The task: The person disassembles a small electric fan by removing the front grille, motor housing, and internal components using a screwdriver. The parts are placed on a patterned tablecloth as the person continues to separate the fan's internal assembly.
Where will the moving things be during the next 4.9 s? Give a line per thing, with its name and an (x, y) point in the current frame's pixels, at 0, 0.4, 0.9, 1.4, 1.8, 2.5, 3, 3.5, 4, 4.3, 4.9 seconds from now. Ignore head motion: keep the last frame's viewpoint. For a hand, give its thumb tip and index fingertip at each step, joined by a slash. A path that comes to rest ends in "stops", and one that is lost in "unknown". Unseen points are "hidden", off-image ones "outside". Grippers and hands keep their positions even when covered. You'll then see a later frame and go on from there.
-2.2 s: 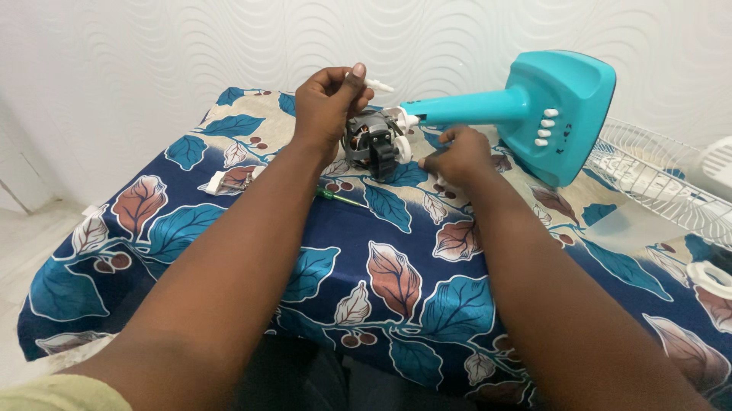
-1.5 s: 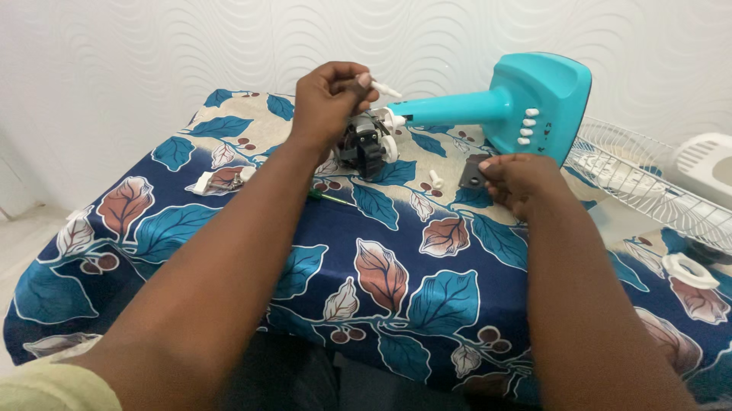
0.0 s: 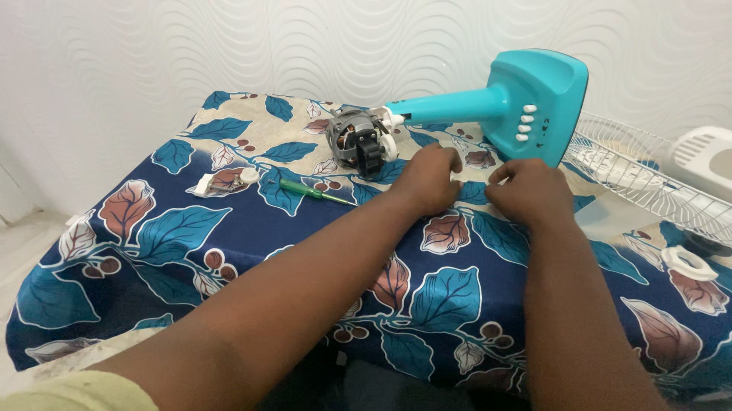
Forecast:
green-handled screwdriver: (315, 193) (315, 193) (315, 193) (315, 193) (315, 193) (309, 193) (417, 124) (410, 134) (405, 141) (400, 153) (392, 158)
metal oscillation link arm: hidden hidden hidden hidden hidden hidden hidden (376, 125) (388, 106) (376, 123) (374, 125)
left hand: (458, 186)/(456, 171) (477, 190)/(488, 187) (471, 163)/(481, 154) (400, 94)/(406, 85) (341, 103)/(337, 106) (339, 108)/(343, 129) (342, 110)/(343, 121) (345, 106)/(339, 127) (344, 107)/(339, 128) (344, 107)/(339, 130) (346, 100)/(341, 117)
right hand: (492, 194)/(496, 184) (513, 190)/(519, 187) (488, 160)/(494, 162) (406, 192)/(409, 188) (377, 194)/(378, 187) (345, 199)/(346, 197) (424, 98)/(404, 122) (379, 133)/(379, 137) (392, 123)/(391, 105) (384, 131)/(387, 123) (386, 136)/(384, 131)

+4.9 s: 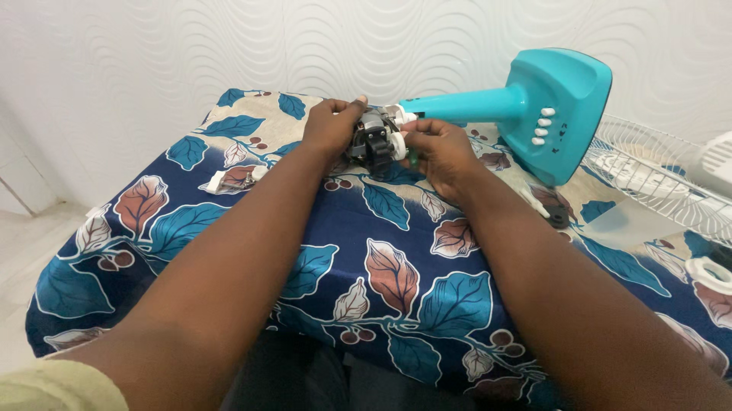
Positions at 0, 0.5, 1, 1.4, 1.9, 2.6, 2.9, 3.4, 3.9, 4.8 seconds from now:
green-handled screwdriver: (413, 158) (405, 156) (406, 157) (404, 155) (408, 154) (404, 144) (407, 137) (413, 139) (422, 122) (431, 126)
left hand: (364, 98)/(358, 115) (360, 93)/(353, 109) (360, 95)/(354, 113) (360, 96)/(354, 112) (368, 96)/(355, 107) (371, 91)/(355, 91) (394, 155)/(375, 99) (383, 151)/(373, 98) (383, 153)/(375, 108) (385, 154)/(376, 118)
right hand: (404, 134)/(402, 129) (399, 138)/(399, 128) (398, 139)/(399, 125) (398, 136)/(397, 126) (400, 135)/(397, 127) (398, 140)/(396, 119) (401, 133)/(397, 118) (404, 133)/(406, 121) (422, 118)/(429, 118) (432, 116)/(431, 121)

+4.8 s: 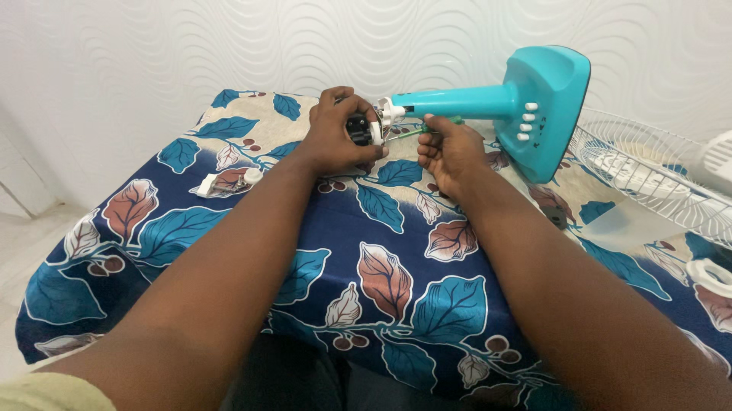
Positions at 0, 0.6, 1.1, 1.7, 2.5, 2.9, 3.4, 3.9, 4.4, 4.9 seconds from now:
right hand: (428, 118)/(427, 123) (433, 110)/(431, 128) (431, 128)/(438, 113) (426, 123)/(436, 118) (429, 125)/(439, 111) (435, 133)/(441, 113) (398, 142)/(403, 131) (390, 142)/(396, 127) stops

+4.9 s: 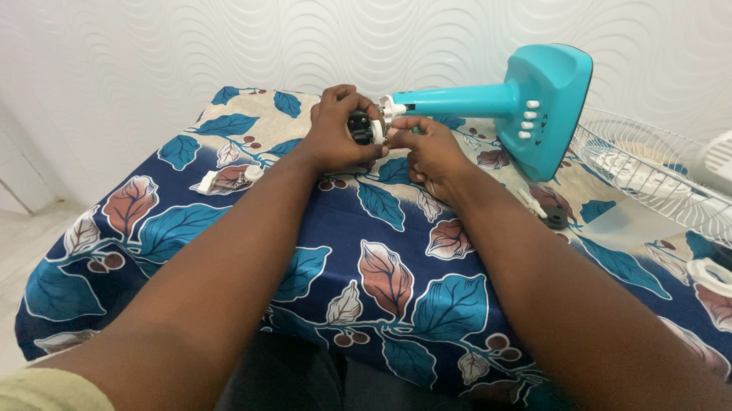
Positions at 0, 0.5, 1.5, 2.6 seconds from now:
green-handled screwdriver: (416, 132) (419, 133) (424, 133) (442, 171)
left hand: (383, 156)/(373, 118) (383, 157)/(373, 117) (390, 152)/(388, 135) (401, 128)/(393, 124)
right hand: (389, 139)/(394, 125) (390, 140)/(395, 122) (401, 136)/(401, 123) (414, 117)/(416, 111)

